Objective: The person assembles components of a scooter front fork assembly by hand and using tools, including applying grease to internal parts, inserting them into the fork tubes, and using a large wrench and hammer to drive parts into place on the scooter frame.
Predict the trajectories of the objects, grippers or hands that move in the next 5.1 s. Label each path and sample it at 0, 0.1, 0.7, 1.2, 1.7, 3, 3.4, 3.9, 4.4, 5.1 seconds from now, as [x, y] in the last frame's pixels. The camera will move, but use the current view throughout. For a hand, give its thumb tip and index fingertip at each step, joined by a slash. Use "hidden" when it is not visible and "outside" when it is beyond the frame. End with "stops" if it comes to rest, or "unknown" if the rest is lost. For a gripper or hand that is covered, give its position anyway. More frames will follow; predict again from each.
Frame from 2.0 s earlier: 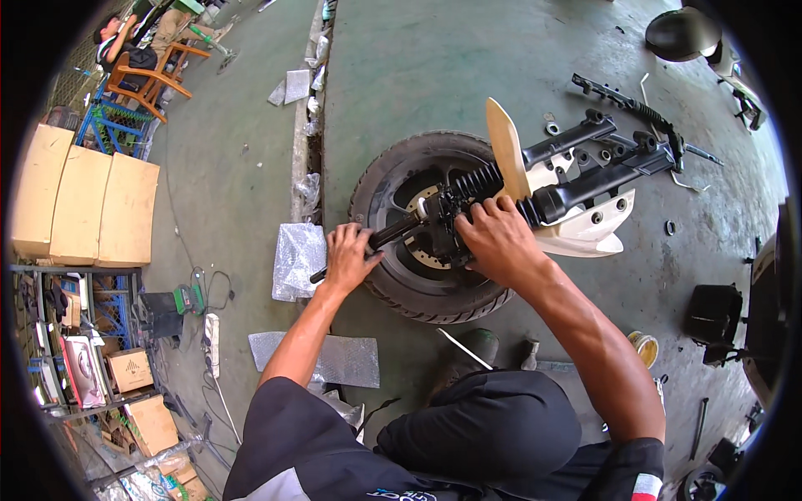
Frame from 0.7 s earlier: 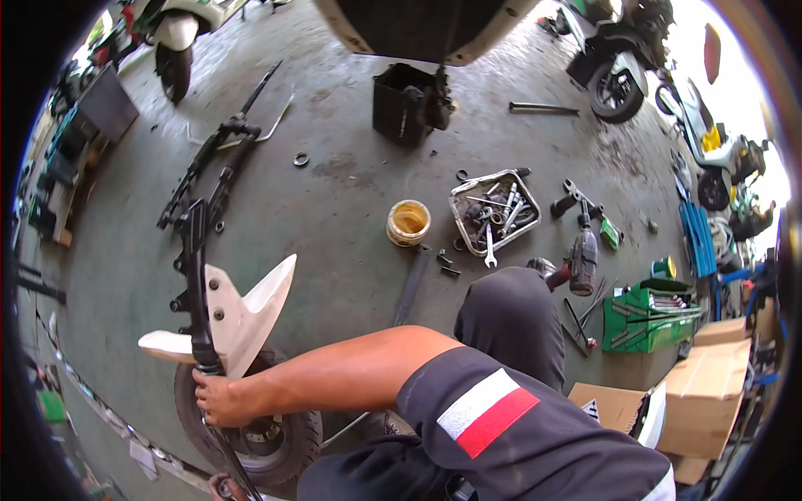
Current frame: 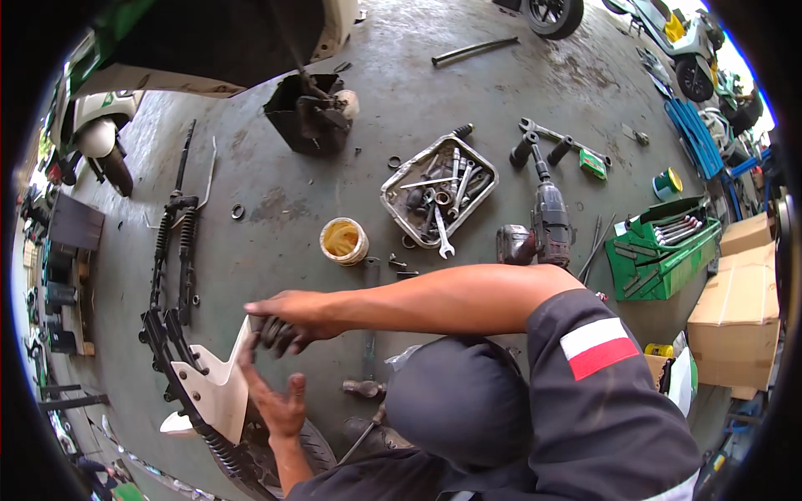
large dark-handled screwdriver: [365, 433] [365, 433] [365, 433] [365, 433] [365, 433] [365, 433] [365, 433] [365, 433] [365, 433] [376, 420]
silver steering nut: hidden hidden hidden hidden hidden hidden [349, 358] [356, 355] [355, 357] [331, 371]
steel bearing race ring: hidden hidden hidden hidden [453, 180] [383, 274] [370, 335] [364, 353] [361, 356] [336, 370]
left hand: [300, 376]/[247, 341] [326, 368]/[288, 337] [372, 422]/[356, 416] [368, 425]/[354, 419] [373, 421]/[359, 414] [370, 371]/[350, 348] [361, 356]/[350, 335] [348, 348]/[351, 338] [350, 354]/[360, 349] [319, 362]/[333, 358]
right hand: [248, 306]/[260, 333] [309, 290]/[316, 308] [447, 201]/[454, 183] [438, 200]/[449, 192] [441, 183]/[451, 177] [387, 268]/[393, 274] [362, 329]/[362, 334] [365, 342]/[357, 337] [362, 350]/[355, 345] [410, 394]/[394, 391]

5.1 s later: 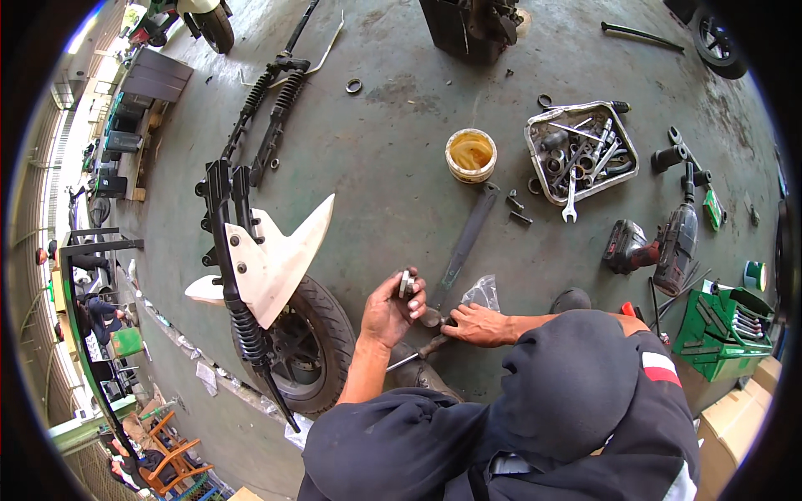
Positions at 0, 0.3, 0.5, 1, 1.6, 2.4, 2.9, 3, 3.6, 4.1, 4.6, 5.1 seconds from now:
ball-peen hammer with dark green handle: [456, 262] [456, 262] [456, 262] [463, 263] [436, 252] hidden hidden hidden hidden hidden hidden hidden
large dark-handled screwdriver: [421, 352] [437, 343] [490, 296] [587, 240] [587, 240] [587, 240] hidden hidden hidden hidden hidden hidden
silver steering nut: [405, 286] [367, 288] [366, 281] [395, 285] [302, 299] [85, 362] hidden hidden hidden hidden hidden hidden
steel bearing race ring: [411, 287] [373, 289] [373, 281] [398, 291] hidden hidden hidden hidden hidden hidden hidden hidden
left hand: [396, 271]/[414, 273] [355, 271]/[374, 274] [358, 269]/[374, 271] [388, 278]/[394, 274] [297, 296]/[305, 289] [76, 361]/[84, 358] unknown
right hand: [463, 337]/[448, 328] [477, 336]/[471, 323] [537, 282]/[530, 270] [463, 262]/[456, 255] [520, 282]/[537, 252] unknown

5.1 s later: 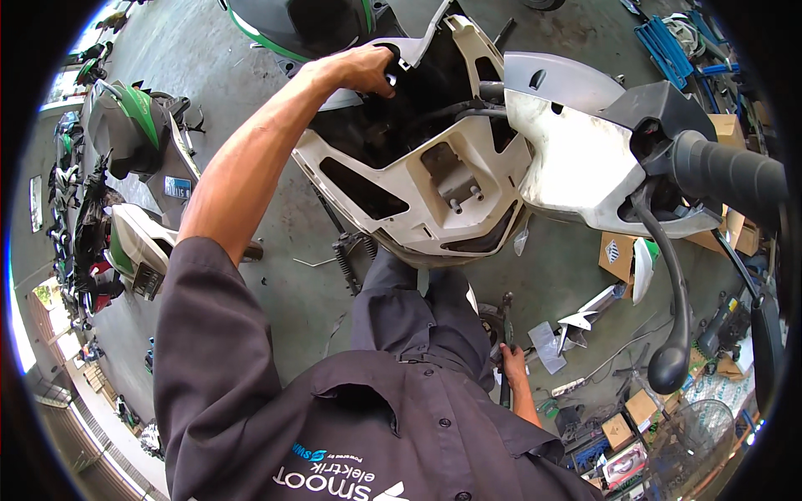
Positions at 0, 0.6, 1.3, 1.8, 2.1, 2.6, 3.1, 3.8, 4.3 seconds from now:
ball-peen hammer with dark green handle: [508, 343] [500, 336] [497, 341] [523, 277] [453, 130] [435, 93] outside outside [463, 71]
silver steering nut: hidden hidden [392, 88] [398, 80] [370, 76] [370, 76] [370, 76] [370, 76] hidden
left hand: [389, 94]/[376, 76] [383, 98]/[378, 78] [393, 104]/[388, 80] [404, 95]/[396, 72] [309, 59]/[309, 63] [291, 95]/[312, 127] [290, 93]/[306, 126] [334, 75]/[331, 74] [393, 108]/[393, 93]
right hand: [501, 344]/[502, 350] [491, 342]/[496, 341] [487, 348]/[491, 349] [509, 319]/[509, 328] [452, 157]/[465, 168] [441, 112]/[464, 113] [390, 12]/[421, 13] outside/[398, 14] [440, 104]/[454, 136]

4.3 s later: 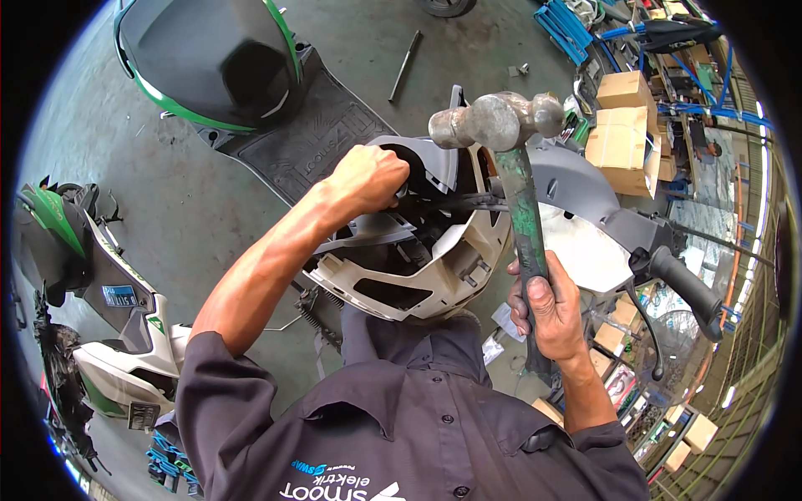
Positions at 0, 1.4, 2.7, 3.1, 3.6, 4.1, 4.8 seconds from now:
ball-peen hammer with dark green handle: [525, 223] [441, 220] [480, 359] [469, 374] [471, 370] [464, 371] [466, 374]
left hand: [390, 202]/[385, 184] [281, 220]/[314, 245] [347, 171]/[334, 153] [371, 154]/[353, 153] [368, 152]/[346, 150] [348, 159]/[346, 152] [367, 145]/[343, 143]
right hand: [535, 279]/[515, 273] [458, 247]/[473, 246] [480, 379]/[478, 367] [469, 384]/[457, 386] [473, 376]/[460, 380] [465, 376]/[452, 381] [468, 379]/[455, 385]

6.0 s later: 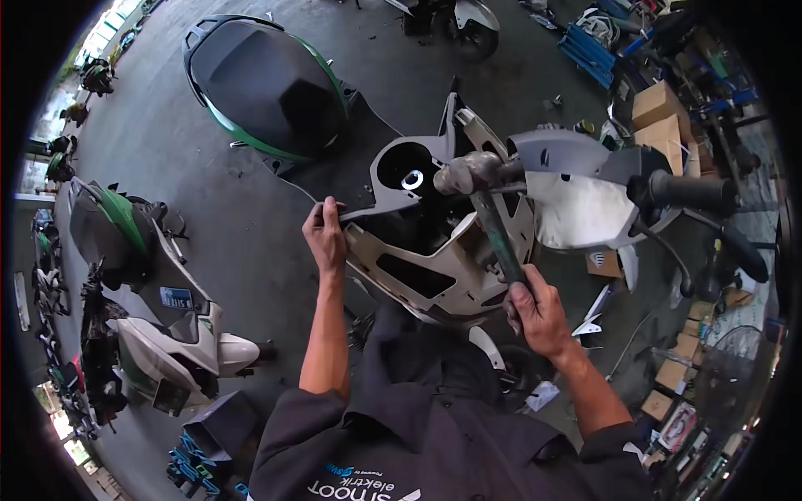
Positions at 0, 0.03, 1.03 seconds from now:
ball-peen hammer with dark green handle: [499, 242] [489, 233] [454, 195]
left hand: [321, 200]/[337, 213] [322, 204]/[338, 216] [352, 229]/[360, 243]
right hand: [508, 292]/[505, 293] [502, 278]/[501, 282] [470, 211]/[493, 215]

